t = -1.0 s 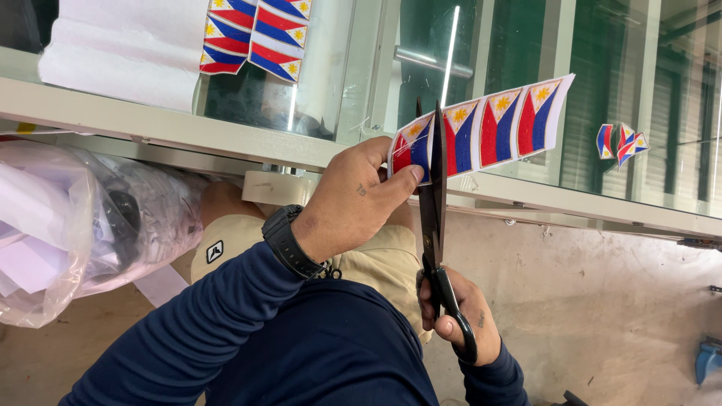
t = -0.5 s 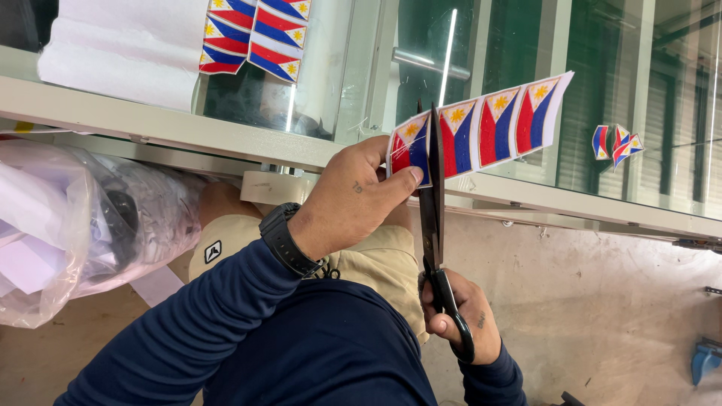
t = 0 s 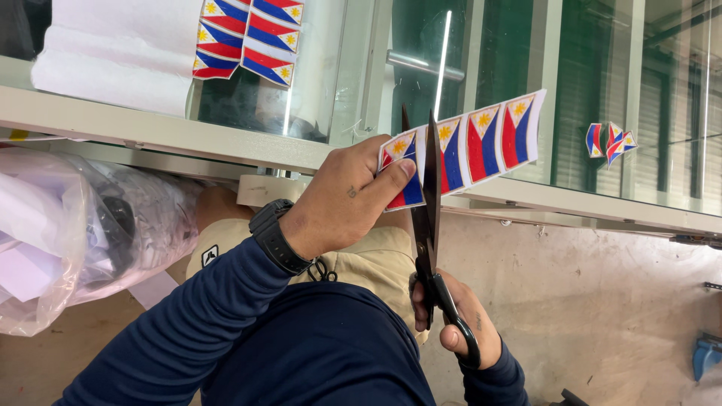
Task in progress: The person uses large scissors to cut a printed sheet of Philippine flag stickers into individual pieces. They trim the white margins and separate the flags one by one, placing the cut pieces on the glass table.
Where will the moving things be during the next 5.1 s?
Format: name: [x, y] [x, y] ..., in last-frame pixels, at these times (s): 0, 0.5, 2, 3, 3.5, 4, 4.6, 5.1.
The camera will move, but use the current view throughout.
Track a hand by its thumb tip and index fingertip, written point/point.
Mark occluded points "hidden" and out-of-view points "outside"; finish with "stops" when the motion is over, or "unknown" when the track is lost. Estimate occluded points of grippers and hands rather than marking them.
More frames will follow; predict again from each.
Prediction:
large black-handled scissors: [426, 250] [429, 242] [366, 237] [364, 223] [364, 221] [425, 124] [497, 84] [497, 93]
short strip of Philippine flag stickers: [474, 147] [492, 151] [366, 168] [369, 166] [369, 166] [430, 148] stops
single Philippine flag sticker: hidden hidden hidden hidden hidden [364, 132] [396, 148] [372, 132]
left hand: [409, 161]/[409, 161] [418, 163]/[424, 161] [331, 173]/[339, 173] [336, 170]/[346, 173] [337, 166]/[345, 171] [365, 128]/[367, 127] [345, 144]/[347, 123] [390, 130]/[390, 126]
right hand: [452, 335]/[416, 296] [449, 328]/[419, 294] [391, 288]/[378, 285] [382, 273]/[374, 273] [378, 270]/[380, 277] [385, 192]/[395, 177] [425, 149]/[447, 134] [424, 176]/[442, 150]

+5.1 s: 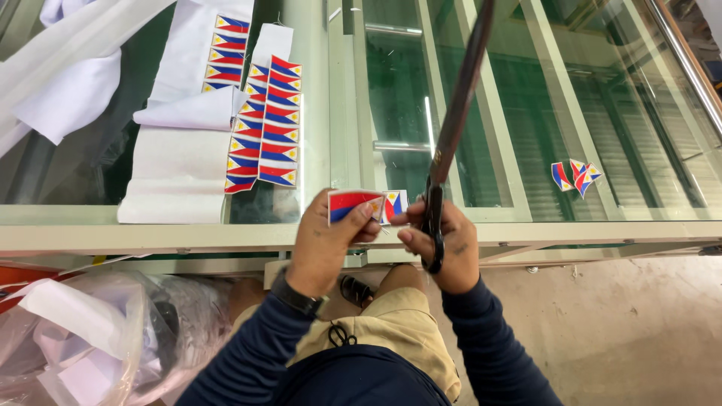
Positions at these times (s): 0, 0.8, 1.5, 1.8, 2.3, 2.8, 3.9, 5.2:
large black-handled scissors: [440, 164] [405, 262] [415, 265] [417, 266] [419, 262] [421, 260] [431, 259] [417, 262]
single Philippine flag sticker: [355, 208] [348, 192] [364, 196] [367, 197] [373, 192] [374, 189] [367, 187] [371, 173]
left hand: [367, 203]/[368, 201] [359, 187]/[358, 182] [377, 194]/[372, 190] [380, 194]/[375, 190] [383, 188]/[380, 182] [389, 187]/[383, 177] [376, 184]/[376, 178] [379, 177]/[376, 183]
right hand: [403, 232]/[414, 211] [418, 340]/[401, 305] [426, 345]/[412, 311] [428, 348]/[413, 312] [432, 344]/[416, 312] [429, 342]/[423, 315] [461, 345]/[427, 309] [437, 343]/[421, 312]

